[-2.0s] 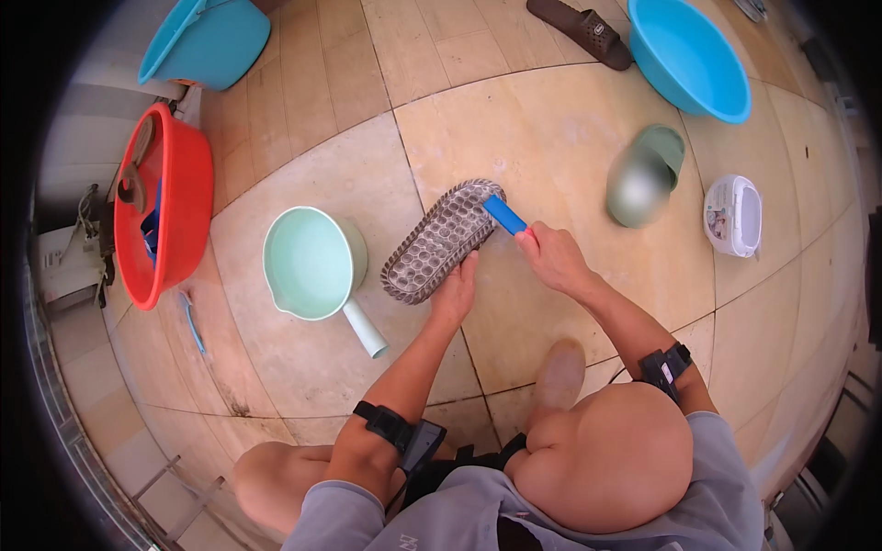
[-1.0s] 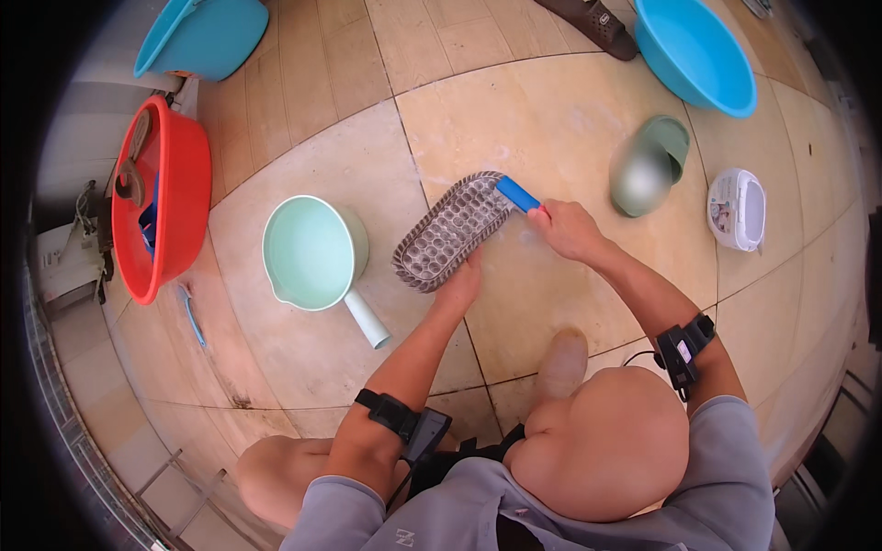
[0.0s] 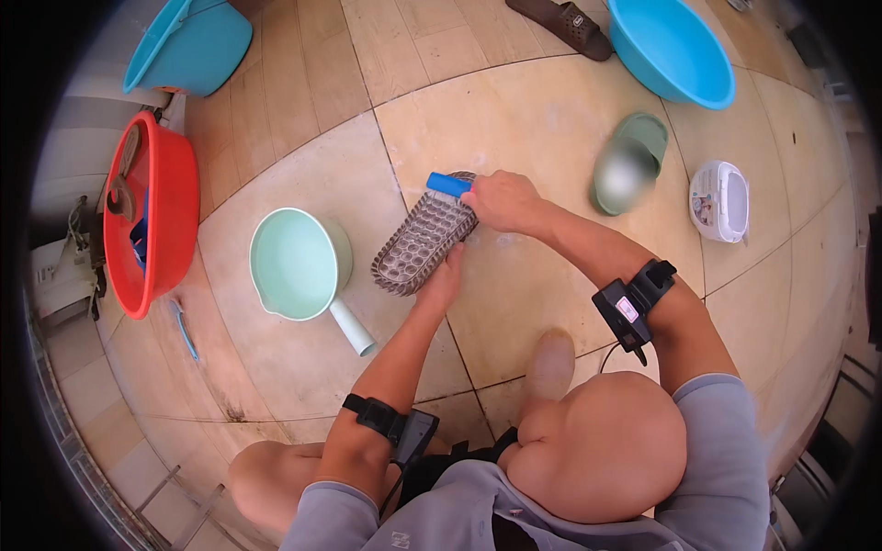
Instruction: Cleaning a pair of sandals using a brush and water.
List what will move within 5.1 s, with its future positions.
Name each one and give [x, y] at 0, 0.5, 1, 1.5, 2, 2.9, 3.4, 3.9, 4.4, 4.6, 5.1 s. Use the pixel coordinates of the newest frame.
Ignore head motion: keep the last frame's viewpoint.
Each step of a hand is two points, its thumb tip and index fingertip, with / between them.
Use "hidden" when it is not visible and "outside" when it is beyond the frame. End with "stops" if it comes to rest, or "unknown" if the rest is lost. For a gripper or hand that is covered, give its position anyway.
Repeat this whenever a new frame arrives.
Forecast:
brown textured sandal: [425, 237] [440, 229] [437, 228] [436, 219] [342, 148] [182, 306] [216, 350] [197, 342] [215, 341] [213, 342] [242, 341]
blue scrub brush with red handle: [463, 190] [520, 185] [485, 184] [487, 188] [538, 199] [467, 231] [330, 311] stops
left hand: [463, 242]/[449, 225] [459, 239]/[441, 222] [465, 238]/[449, 222] [458, 231]/[444, 218] [329, 136]/[329, 143] [178, 307]/[181, 315] [223, 347]/[228, 350] [217, 352]/[222, 353] [234, 354]/[239, 358] [231, 355]/[236, 359] [231, 359]/[234, 343]
right hand: [467, 200]/[488, 208] [524, 189]/[537, 198] [483, 185]/[501, 194] [501, 183]/[521, 189] [554, 204]/[557, 196] [484, 184]/[479, 179] [309, 216]/[324, 221] [308, 219]/[327, 211] [262, 241]/[285, 222] [300, 226]/[312, 233] [317, 213]/[337, 209]

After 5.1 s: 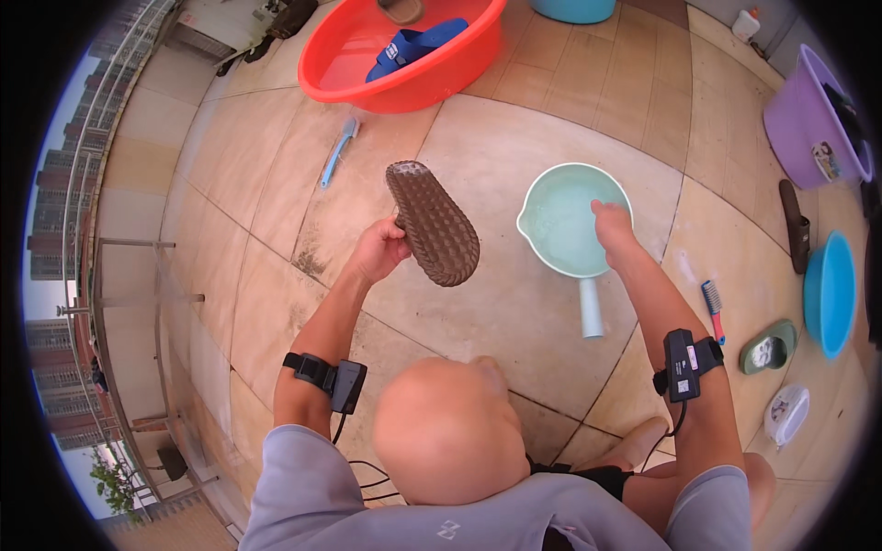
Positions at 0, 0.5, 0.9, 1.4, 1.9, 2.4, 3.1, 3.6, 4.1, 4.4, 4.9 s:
brown textured sandal: [433, 223] [452, 239] [458, 251] [430, 217] [413, 209] [455, 239] [702, 195] [675, 304] [673, 303] [666, 302] [675, 313]
blue scrub brush with red handle: [714, 311] [714, 311] [714, 311] [714, 311] [714, 311] [714, 311] [716, 316] [718, 348] [710, 329] [705, 316] [709, 364]
left hand: [405, 227]/[420, 217] [419, 231]/[447, 218] [423, 236]/[449, 228] [422, 241]/[423, 234] [407, 232]/[405, 227] [421, 241]/[427, 234] [688, 208]/[678, 195] [655, 329]/[664, 325] [650, 322]/[660, 320] [651, 333]/[658, 333] [654, 325]/[664, 327]
right hand: [596, 198]/[599, 207] [593, 201]/[594, 211] [585, 190]/[594, 195] [585, 193]/[593, 199] [565, 193]/[564, 187] [530, 181]/[516, 177] [703, 326]/[707, 324] [715, 357]/[711, 354] [700, 330]/[704, 333] [688, 313]/[692, 321] [703, 365]/[704, 372]

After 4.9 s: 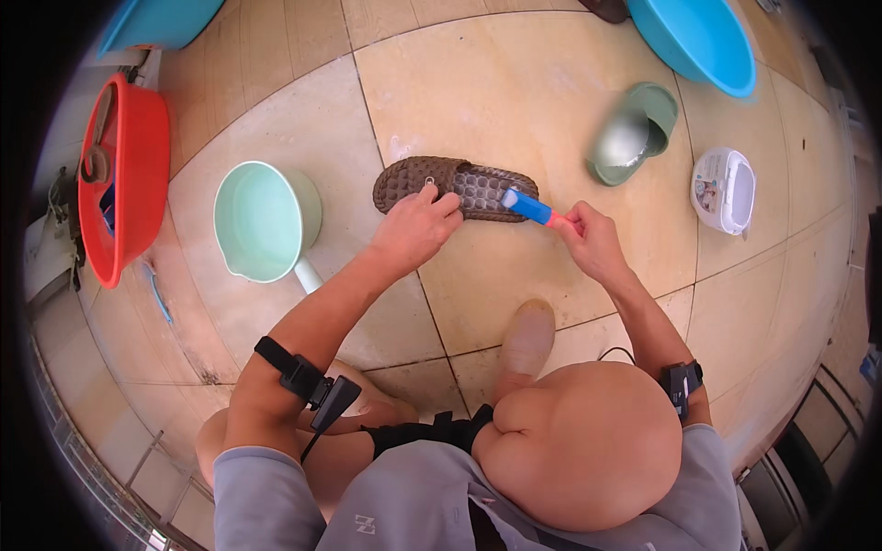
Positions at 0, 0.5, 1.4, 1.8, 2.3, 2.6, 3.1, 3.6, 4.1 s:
blue scrub brush with red handle: [544, 215] [634, 164] [461, 213] [515, 206] [530, 174] [543, 180] [556, 205] [511, 212] [531, 179]
left hand: [436, 222]/[451, 214] [430, 216]/[448, 154] [430, 214]/[431, 163] [430, 218]/[431, 165] [433, 223]/[442, 170] [437, 220]/[445, 171] [430, 218]/[438, 170] [458, 232]/[436, 212] [464, 232]/[441, 211]
right hand: [547, 213]/[559, 217] [642, 176]/[633, 180] [482, 205]/[494, 209] [525, 203]/[541, 208] [537, 169]/[552, 178] [551, 175]/[563, 182] [562, 201]/[573, 215] [516, 213]/[531, 220] [521, 198]/[537, 208]

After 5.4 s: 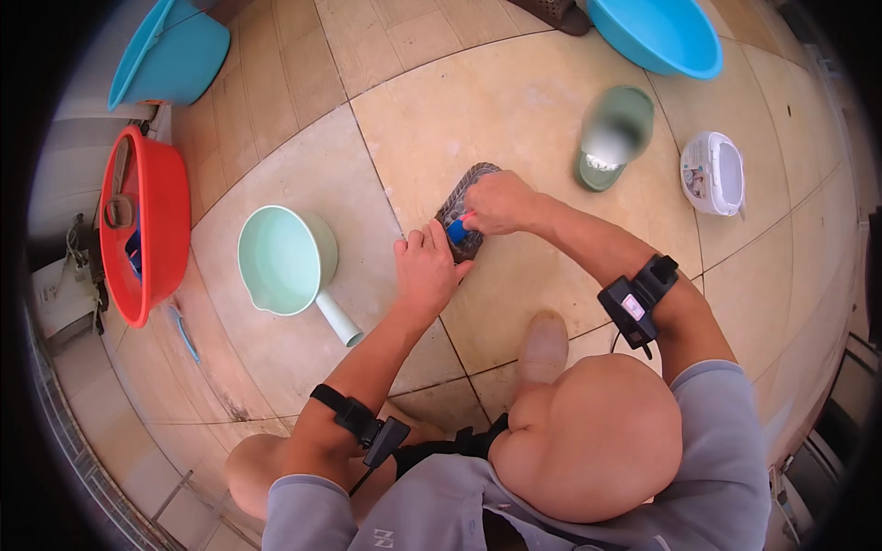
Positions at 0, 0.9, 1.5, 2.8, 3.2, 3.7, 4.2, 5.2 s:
brown textured sandal: [456, 223] [466, 222] [463, 232] [460, 237] [444, 219] [448, 221] [445, 223] [437, 220]
blue scrub brush with red handle: [464, 225] [502, 193] [453, 224] [482, 217] [546, 215] [512, 225] [525, 228] [480, 236]
left hand: [467, 263]/[435, 221] [468, 269]/[434, 225] [472, 262]/[440, 217] [453, 265]/[452, 248] [457, 217]/[440, 223] [449, 218]/[432, 190] [452, 220]/[433, 195] [451, 208]/[440, 215]
right hand: [482, 213]/[496, 204] [503, 202]/[512, 188] [478, 199]/[490, 184] [496, 203]/[509, 188] [558, 210]/[566, 220] [536, 226]/[549, 227] [518, 222]/[531, 226] [495, 231]/[507, 234]

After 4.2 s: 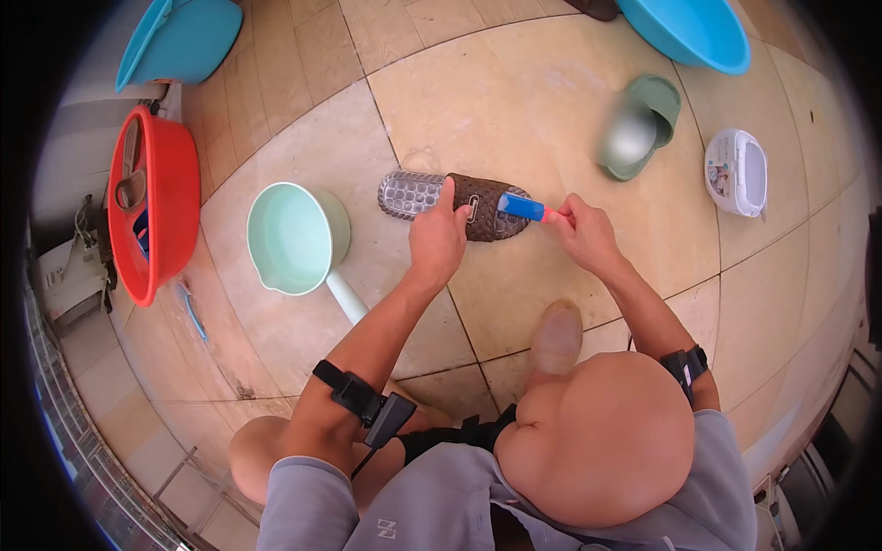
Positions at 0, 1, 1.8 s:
blue scrub brush with red handle: [539, 212] [492, 218] [497, 205]
left hand: [464, 202]/[445, 175] [463, 188]/[451, 196] [456, 195]/[445, 203]
right hand: [532, 206]/[545, 210] [508, 214]/[520, 217] [510, 204]/[525, 203]

